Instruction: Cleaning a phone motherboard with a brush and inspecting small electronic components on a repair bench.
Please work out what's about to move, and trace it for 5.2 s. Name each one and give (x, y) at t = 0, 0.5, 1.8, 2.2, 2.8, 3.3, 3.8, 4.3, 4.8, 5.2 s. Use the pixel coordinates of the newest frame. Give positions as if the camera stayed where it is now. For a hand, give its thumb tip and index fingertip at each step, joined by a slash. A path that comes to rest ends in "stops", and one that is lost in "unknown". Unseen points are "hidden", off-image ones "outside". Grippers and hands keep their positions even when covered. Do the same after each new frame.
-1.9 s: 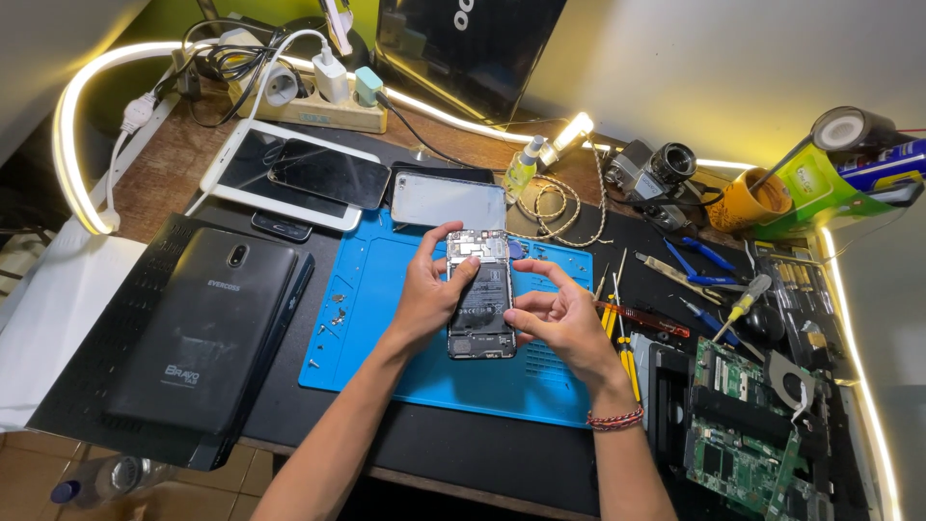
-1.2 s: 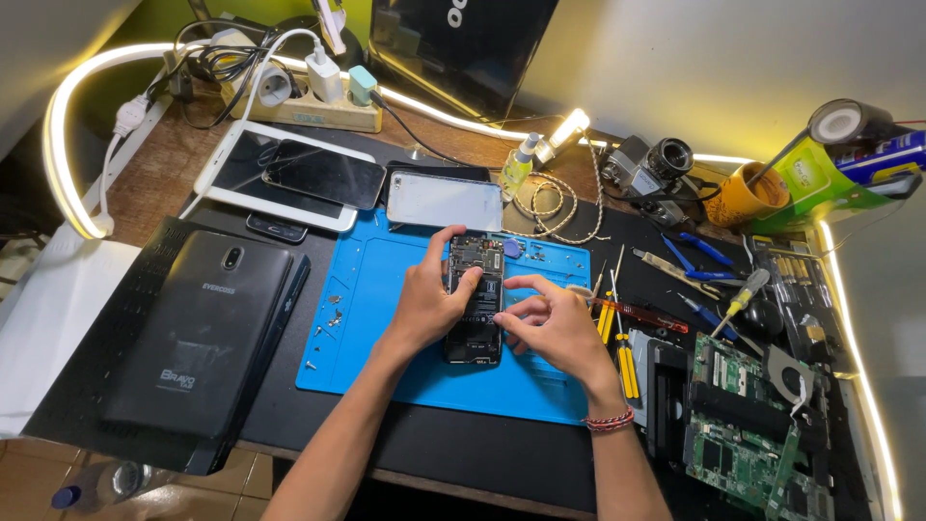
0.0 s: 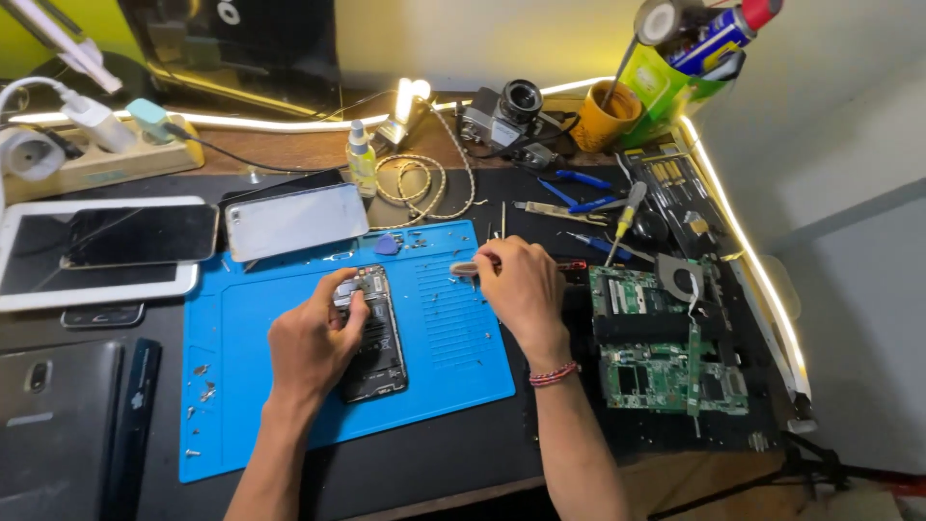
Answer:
silver precision screwdriver: (478, 255) (480, 252) (399, 286) (399, 289) (407, 280) (409, 282) (414, 275) (386, 306) (346, 353) (344, 356)
left hand: (354, 299)/(355, 277) (353, 298)/(360, 288) (348, 301)/(357, 307) (319, 285)/(327, 288) (264, 278)/(274, 268) (270, 279)/(281, 270) (273, 279)/(284, 271) stops
right hand: (481, 258)/(480, 265) (481, 256)/(481, 249) (401, 281)/(407, 254) (398, 274)/(406, 267) (406, 264)/(417, 259) (405, 263)/(415, 258) (410, 260)/(419, 253) (377, 298)/(390, 284) (327, 362)/(336, 356) (324, 362)/(333, 360)

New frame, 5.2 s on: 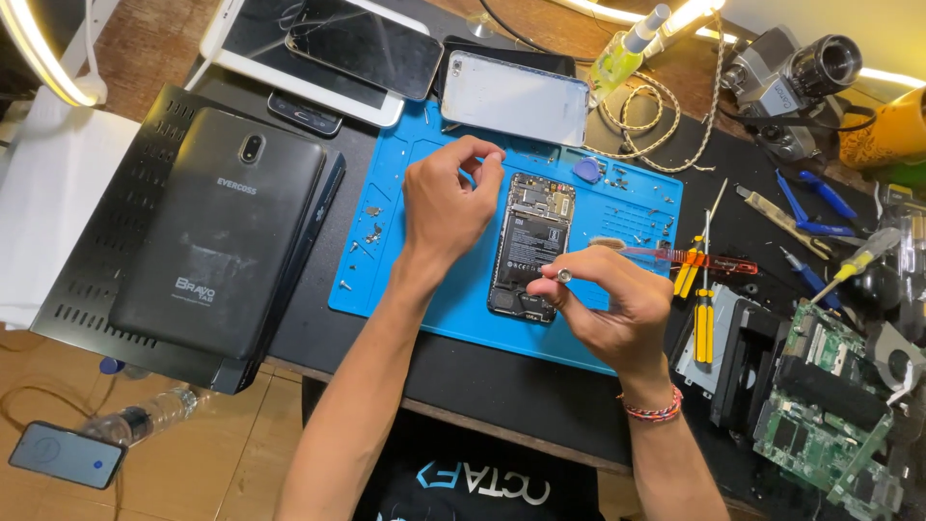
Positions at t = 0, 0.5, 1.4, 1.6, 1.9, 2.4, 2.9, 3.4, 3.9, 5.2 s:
left hand: (490, 163)/(502, 157) (498, 167)/(505, 166) (547, 292)/(538, 287) (547, 290)/(548, 287) (548, 294)/(533, 278) (544, 296)/(536, 287) (550, 291)/(541, 286) (547, 294)/(541, 288) (544, 295)/(541, 280) (513, 283)/(509, 279)
right hand: (532, 273)/(543, 275) (526, 283)/(538, 296) (536, 285)/(541, 278) (544, 283)/(547, 280) (533, 286)/(547, 272) (532, 281)/(536, 271) (539, 275)/(543, 278) (538, 274)/(541, 282) (533, 282)/(535, 282) (557, 262)/(569, 252)

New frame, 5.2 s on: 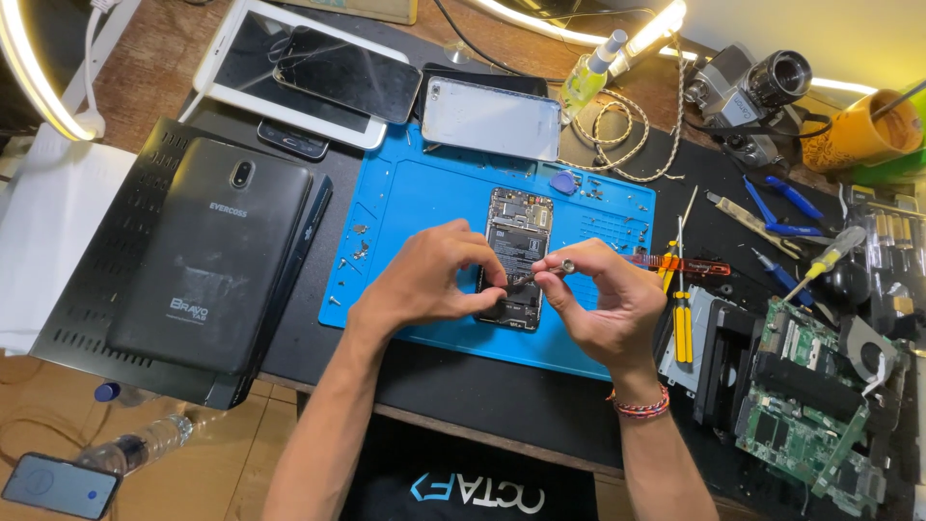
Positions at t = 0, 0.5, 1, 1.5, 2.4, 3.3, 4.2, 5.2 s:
silver precision screwdriver: (547, 272) (527, 274) (516, 275) (531, 274) (499, 300) (497, 301) (494, 298) (503, 299)
left hand: (497, 292)/(492, 289) (463, 246)/(463, 248) (471, 283)/(476, 277) (471, 262)/(469, 267) (454, 234)/(464, 233) (489, 313)/(482, 312) stops
right hand: (535, 271)/(545, 261) (518, 273)/(527, 268) (511, 272)/(517, 269) (519, 271)/(528, 262) (482, 304)/(486, 302) (485, 304)/(484, 306) (480, 303)/(476, 299) (486, 303)/(485, 297)

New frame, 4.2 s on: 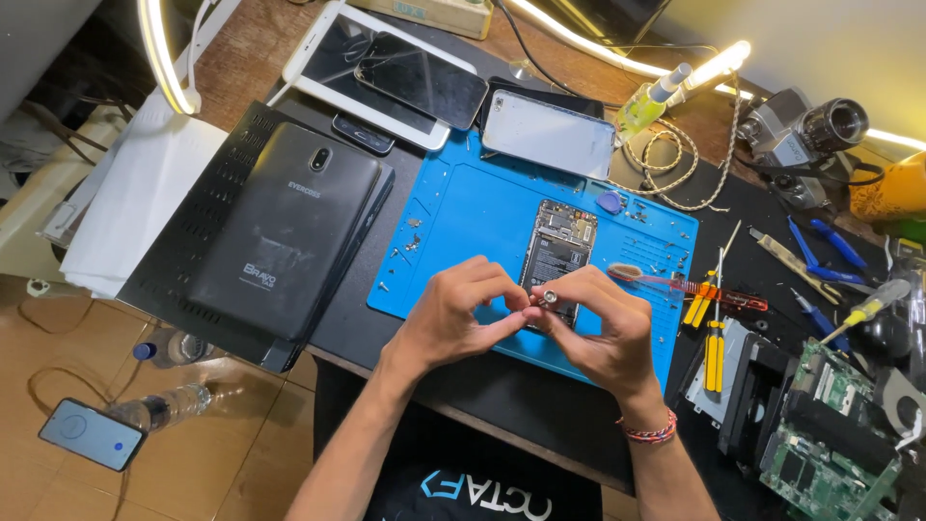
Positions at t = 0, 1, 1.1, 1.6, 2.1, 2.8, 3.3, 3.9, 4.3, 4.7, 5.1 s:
silver precision screwdriver: (546, 298) (554, 300) (551, 300) (545, 302) (554, 300) (568, 289) (595, 274) (580, 300) (571, 304) (572, 310) (565, 322)
left hand: (530, 313)/(526, 309) (530, 313)/(533, 310) (531, 314)/(533, 311) (531, 314)/(531, 308) (531, 314)/(532, 311) (517, 298)/(527, 294) (516, 262)/(523, 254) (519, 280)/(534, 269) (521, 292)/(537, 285) (534, 316)/(549, 300) (545, 327)/(555, 321)
right hand: (530, 302)/(529, 296) (537, 303)/(538, 296) (538, 302)/(538, 299) (534, 306)/(538, 305) (536, 303)/(535, 304) (555, 285)/(557, 277) (576, 271)/(584, 260) (562, 301)/(565, 305) (559, 305)/(561, 312) (556, 310)/(567, 323) (548, 323)/(551, 335)

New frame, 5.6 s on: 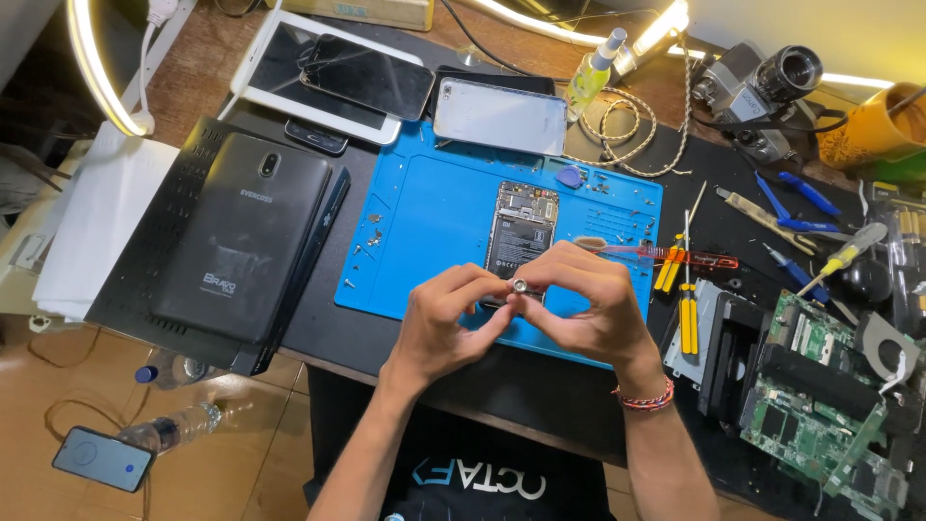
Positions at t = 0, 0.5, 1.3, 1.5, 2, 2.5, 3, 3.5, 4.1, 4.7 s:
silver precision screwdriver: (517, 288) (526, 286) (525, 287) (526, 287) (528, 287) (533, 271) (538, 258) (552, 273) (565, 297) (557, 305)
left hand: (517, 302)/(515, 297) (513, 297)/(517, 291) (511, 299)/(516, 293) (513, 298)/(515, 294) (510, 300)/(514, 294) (491, 294)/(502, 271) (467, 258)/(471, 241) (493, 281)/(502, 265) (486, 285)/(517, 278) (499, 292)/(529, 284)
right hand: (509, 292)/(510, 295) (514, 286)/(506, 286) (516, 286)/(513, 288) (517, 289)/(515, 291) (522, 289)/(515, 294) (531, 269)/(527, 267) (531, 254)/(533, 249) (550, 263)/(552, 266) (556, 283)/(563, 287) (546, 293)/(549, 307)

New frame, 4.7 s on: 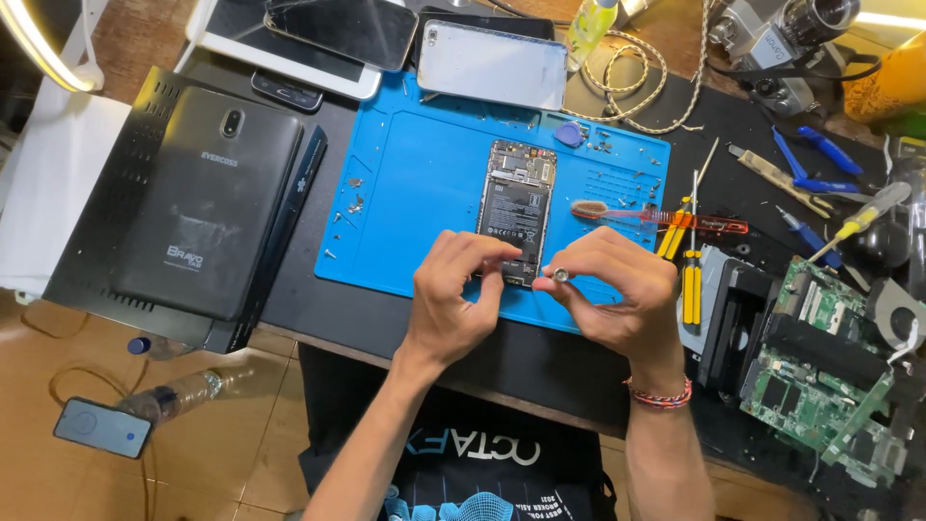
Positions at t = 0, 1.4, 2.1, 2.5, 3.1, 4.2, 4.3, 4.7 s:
silver precision screwdriver: (551, 278) (562, 265) (564, 262) (567, 266) (559, 264) stops
left hand: (490, 263)/(522, 254) (547, 275)/(550, 271) (547, 278)/(551, 272) (548, 280)/(548, 273) (542, 278)/(543, 275) (541, 279)/(542, 272) (543, 281)/(545, 272) (518, 281)/(539, 269)
right hand: (540, 265)/(543, 280) (548, 271)/(555, 244) (552, 266)/(562, 242) (553, 262)/(552, 263) (550, 264)/(554, 260) (540, 265)/(545, 267) stops

